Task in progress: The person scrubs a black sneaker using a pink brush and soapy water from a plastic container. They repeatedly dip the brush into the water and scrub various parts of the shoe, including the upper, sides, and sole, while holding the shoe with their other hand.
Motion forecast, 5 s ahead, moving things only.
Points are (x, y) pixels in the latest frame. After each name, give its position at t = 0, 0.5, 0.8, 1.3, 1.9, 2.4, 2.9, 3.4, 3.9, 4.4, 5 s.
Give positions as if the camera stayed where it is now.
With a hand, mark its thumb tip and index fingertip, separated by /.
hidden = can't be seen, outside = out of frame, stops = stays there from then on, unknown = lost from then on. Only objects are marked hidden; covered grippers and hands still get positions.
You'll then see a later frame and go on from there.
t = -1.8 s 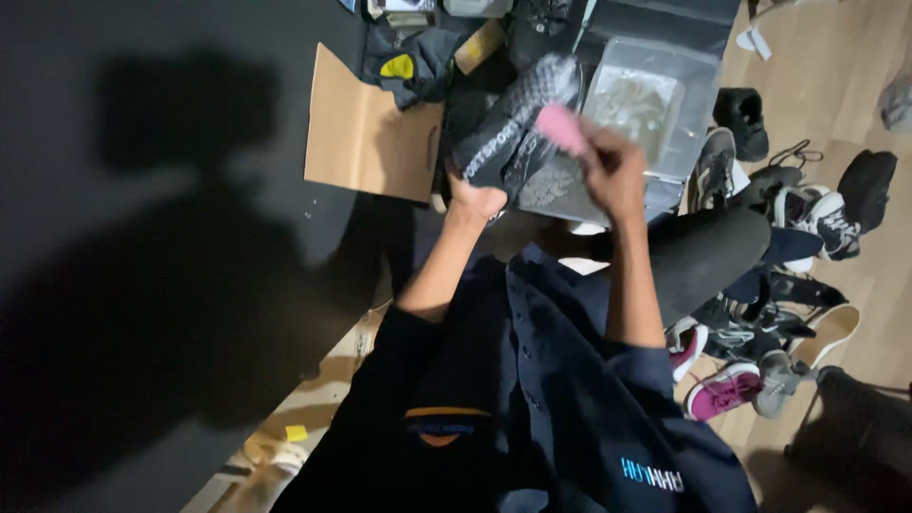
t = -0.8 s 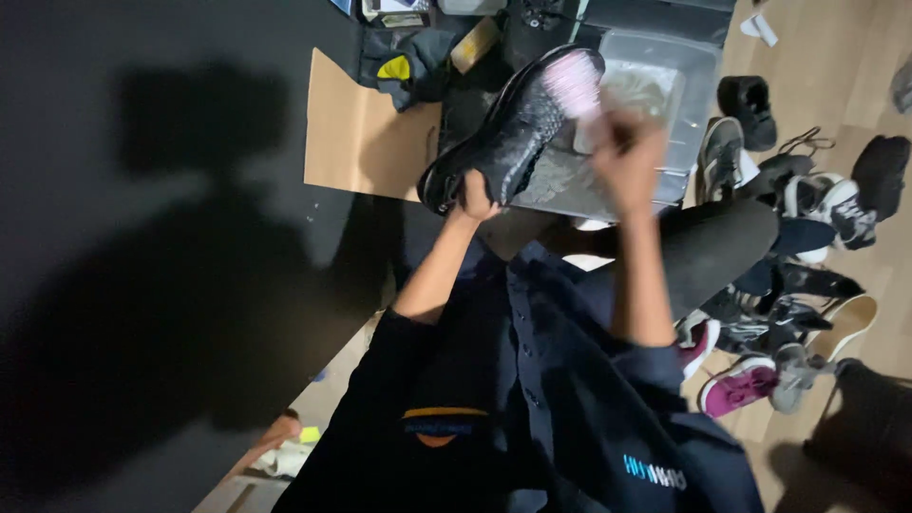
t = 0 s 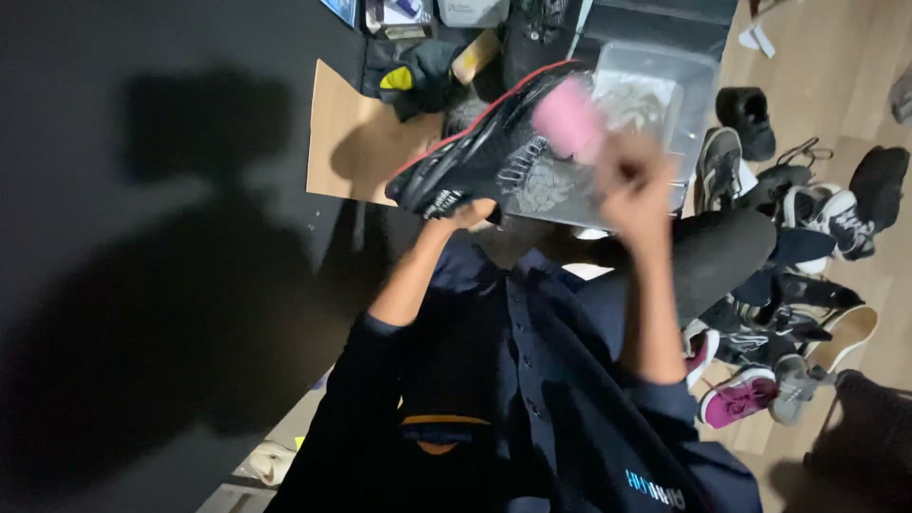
black sneaker with red sole: (484, 147) (483, 136) (480, 133) (483, 123) (517, 107) (523, 114) (526, 127) (513, 149) (494, 163) (536, 143) (523, 144)
pink scrub brush: (573, 123) (581, 106) (571, 127) (523, 180) (573, 131) (627, 74) (520, 154) (612, 98) (569, 136) (626, 99) (541, 156)
left hand: (497, 178)/(494, 167) (490, 198)/(487, 177) (468, 216)/(466, 193) (496, 186)/(493, 156) (506, 190)/(506, 153) (499, 199)/(505, 164) (492, 204)/(504, 171) (494, 206)/(504, 183) (514, 219)/(524, 217) (496, 153)/(525, 150) (487, 134)/(519, 131)
right hand: (604, 142)/(606, 123) (586, 161)/(590, 137) (575, 170)/(572, 152) (578, 204)/(569, 183) (580, 150)/(587, 122) (611, 123)/(609, 143) (570, 171)/(583, 183) (600, 141)/(612, 155) (585, 166)/(596, 182) (622, 120)/(629, 166) (557, 170)/(568, 178)

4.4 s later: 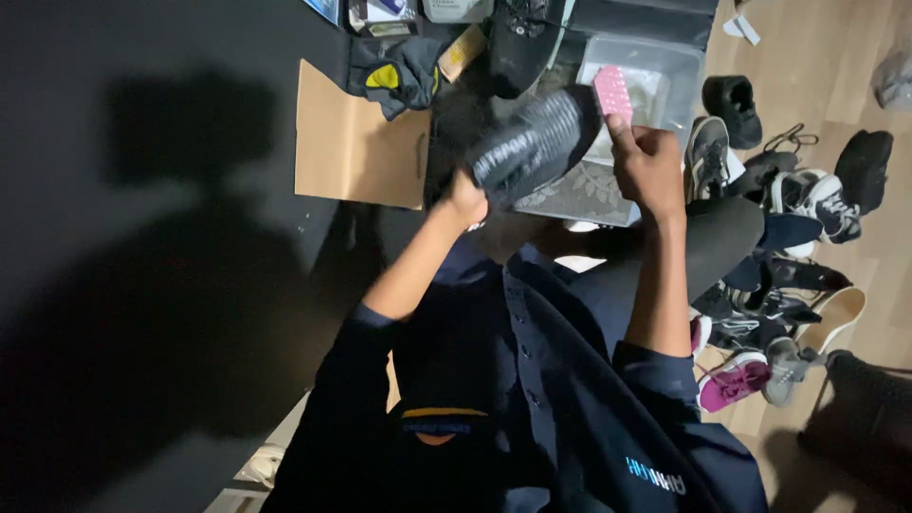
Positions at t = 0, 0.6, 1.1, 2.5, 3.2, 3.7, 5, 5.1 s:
black sneaker with red sole: (527, 145) (514, 146) (519, 155) (553, 142) (540, 170) (538, 184) (527, 176) (524, 179)
pink scrub brush: (614, 100) (533, 158) (592, 113) (610, 152) (615, 149) (564, 110) (519, 136) (522, 128)
left hand: (488, 156)/(517, 152) (478, 137)/(510, 134) (474, 144)/(514, 141) (517, 195)/(521, 194) (625, 178)/(596, 180) (553, 122)/(539, 98) (508, 151)/(501, 139) (513, 152)/(509, 125)
right hand: (611, 121)/(619, 166) (549, 171)/(560, 179) (584, 144)/(593, 160) (566, 214)/(580, 189) (564, 223)/(579, 191) (557, 222)/(566, 194) (553, 220)/(558, 204) (544, 212)/(556, 197)

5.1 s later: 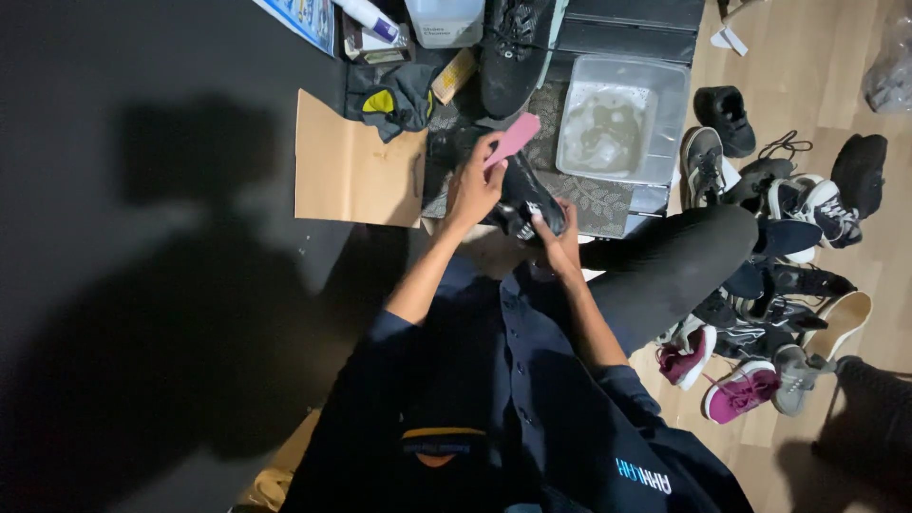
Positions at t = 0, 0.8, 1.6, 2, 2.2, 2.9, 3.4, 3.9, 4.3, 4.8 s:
black sneaker with red sole: (519, 188) (511, 184) (504, 176) (507, 178) (506, 177) (509, 175) (498, 186) (502, 203) (498, 209) (497, 208)
pink scrub brush: (513, 140) (510, 163) (451, 146) (481, 172) (453, 147) (476, 167) (545, 210) (477, 162) (468, 190) (465, 188)
left hand: (505, 163)/(500, 137) (490, 176)/(501, 160) (460, 171)/(464, 164) (474, 199)/(480, 187) (451, 162)/(443, 144) (468, 186)/(463, 168) (523, 224)/(531, 208) (470, 190)/(477, 172) (461, 208)/(469, 193) (461, 209)/(470, 194)
right hand: (540, 220)/(551, 204) (541, 210)/(552, 183) (548, 204)/(549, 199) (556, 199)/(558, 197) (554, 202)/(559, 203) (536, 235)/(548, 204) (564, 199)/(556, 197) (566, 195)/(563, 208) (563, 203)/(563, 218) (564, 204)/(565, 218)

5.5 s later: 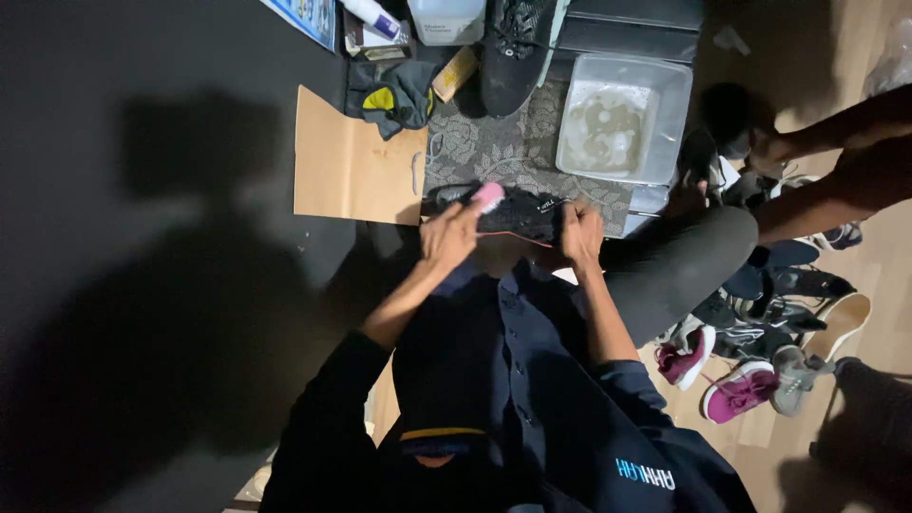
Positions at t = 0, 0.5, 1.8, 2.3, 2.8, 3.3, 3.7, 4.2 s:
black sneaker with red sole: (502, 212) (495, 201) (505, 197) (504, 195) (515, 194) (524, 198) (519, 170) (508, 185)
pink scrub brush: (484, 198) (522, 207) (450, 178) (526, 197) (455, 161) (544, 157) (453, 156) (450, 159)
left hand: (478, 221)/(489, 207) (496, 228)/(506, 214) (456, 192)/(455, 192) (486, 210)/(486, 215) (471, 187)/(460, 191) (537, 207)/(524, 181) (502, 178)/(490, 175) (467, 190)/(452, 181)
right hand: (570, 201)/(569, 211) (571, 197)/(569, 209) (573, 188)/(580, 185) (572, 194)/(575, 193) (554, 215)/(584, 170) (566, 231)/(588, 182) (558, 227)/(579, 179) (538, 219)/(559, 178)

